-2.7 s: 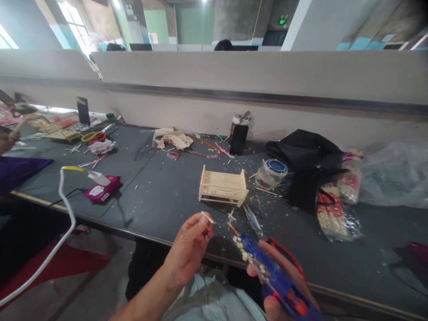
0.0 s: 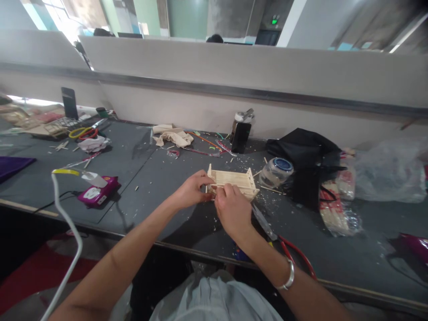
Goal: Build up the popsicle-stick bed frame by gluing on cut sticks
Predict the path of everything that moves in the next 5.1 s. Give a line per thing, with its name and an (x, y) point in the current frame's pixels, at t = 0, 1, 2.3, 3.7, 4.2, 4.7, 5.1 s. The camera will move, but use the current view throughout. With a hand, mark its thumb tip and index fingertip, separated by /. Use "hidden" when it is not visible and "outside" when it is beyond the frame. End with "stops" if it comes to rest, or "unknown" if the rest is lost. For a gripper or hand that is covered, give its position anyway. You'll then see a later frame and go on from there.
left hand: (214, 196)/(218, 192) (211, 191)/(214, 191) (210, 189)/(213, 190) (208, 191)/(213, 190) (208, 192)/(214, 190) (210, 190)/(222, 177) (212, 189)/(224, 179)
right hand: (219, 195)/(218, 195) (227, 196)/(226, 191) (223, 193)/(220, 187) (222, 193)/(218, 188) (221, 195)/(217, 188) (227, 208)/(223, 201) (221, 209)/(218, 199)

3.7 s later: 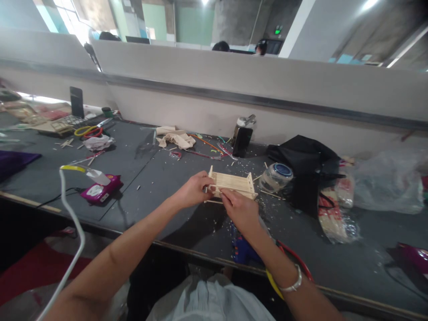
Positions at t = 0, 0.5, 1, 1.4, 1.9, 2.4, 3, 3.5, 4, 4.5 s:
left hand: (209, 192)/(214, 192) (209, 193)/(215, 192) (211, 192)/(224, 179) (213, 191)/(225, 182) (214, 191)/(226, 185) (214, 191)/(224, 187) (214, 191)/(224, 188) (215, 192)/(223, 187) (206, 198)/(214, 176) (206, 196)/(204, 179)
right hand: (223, 195)/(219, 191) (222, 197)/(218, 190) (227, 210)/(223, 203) (221, 211)/(219, 201) (221, 210)/(217, 201) (220, 210)/(216, 200) (220, 209)/(216, 200) (219, 209)/(216, 199) (224, 211)/(222, 197) (220, 210)/(217, 198)

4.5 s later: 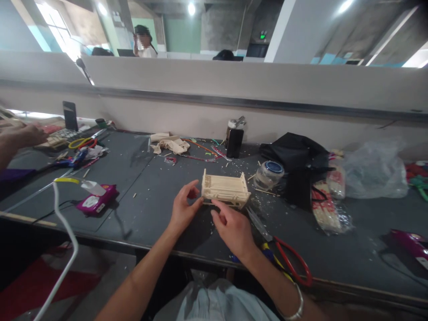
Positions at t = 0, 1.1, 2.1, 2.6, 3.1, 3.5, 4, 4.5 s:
left hand: (201, 199)/(198, 182) (203, 196)/(203, 198) (205, 196)/(203, 197) (204, 196)/(203, 197) (205, 196)/(203, 197) (208, 197)/(203, 197) (209, 204)/(210, 203) (209, 204)/(210, 194)
right hand: (215, 211)/(211, 200) (209, 196)/(208, 195) (210, 196)/(208, 195) (210, 195)/(209, 195) (210, 195)/(210, 195) (211, 195)/(211, 196) (228, 177)/(223, 176) (229, 212)/(225, 202)

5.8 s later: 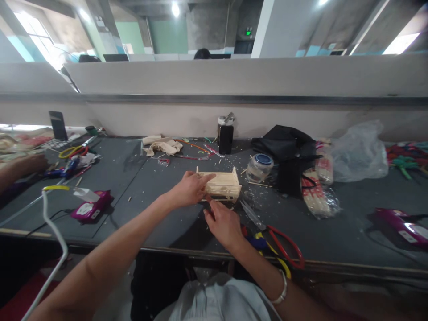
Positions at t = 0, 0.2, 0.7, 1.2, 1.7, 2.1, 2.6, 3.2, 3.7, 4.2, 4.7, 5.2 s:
left hand: (202, 191)/(215, 177) (202, 190)/(214, 179) (201, 189)/(212, 179) (203, 188)/(213, 181) (203, 188)/(213, 181) (202, 189)/(212, 181) (203, 190)/(211, 181) (199, 189)/(205, 177) (211, 205)/(213, 209) (219, 202)/(221, 203) (217, 195)/(221, 204) (198, 199)/(195, 187)
right hand: (207, 210)/(205, 196) (207, 210)/(205, 195) (207, 208)/(205, 194) (208, 208)/(205, 193) (208, 208)/(205, 194) (209, 211)/(204, 200) (220, 211)/(218, 197) (224, 211)/(226, 196) (228, 209)/(228, 196) (232, 199)/(230, 195) (226, 201)/(226, 207) (217, 196)/(215, 188)

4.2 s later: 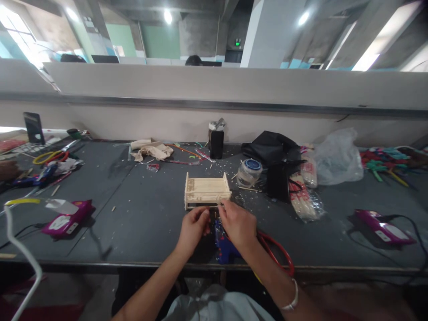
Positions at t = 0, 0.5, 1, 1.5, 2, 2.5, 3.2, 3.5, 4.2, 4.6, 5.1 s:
left hand: (209, 210)/(211, 211) (207, 203)/(211, 212) (187, 207)/(185, 195) (191, 199)/(200, 188) (187, 199)/(199, 185) stops
right hand: (222, 206)/(221, 202) (216, 209)/(217, 215) (207, 204)/(205, 195) (205, 205)/(202, 197) (201, 210)/(197, 202) (199, 211)/(195, 204) (199, 201)/(199, 185) (198, 200)/(199, 190) (198, 197)/(198, 197) stops

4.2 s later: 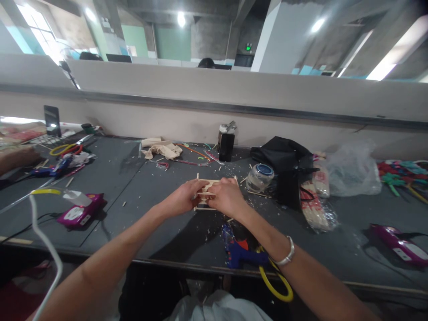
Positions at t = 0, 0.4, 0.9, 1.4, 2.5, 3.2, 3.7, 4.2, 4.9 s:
left hand: (200, 198)/(211, 186) (201, 199)/(211, 186) (200, 200)/(213, 185) (201, 200)/(212, 185) (200, 208)/(201, 199) (202, 198)/(214, 186) (205, 200)/(215, 188) stops
right hand: (209, 199)/(208, 198) (209, 198)/(209, 198) (209, 199)/(208, 197) (209, 200)/(209, 195) (218, 207)/(215, 198) (213, 205)/(210, 198) (213, 205)/(212, 201) (213, 204)/(211, 201) (219, 222)/(219, 206)

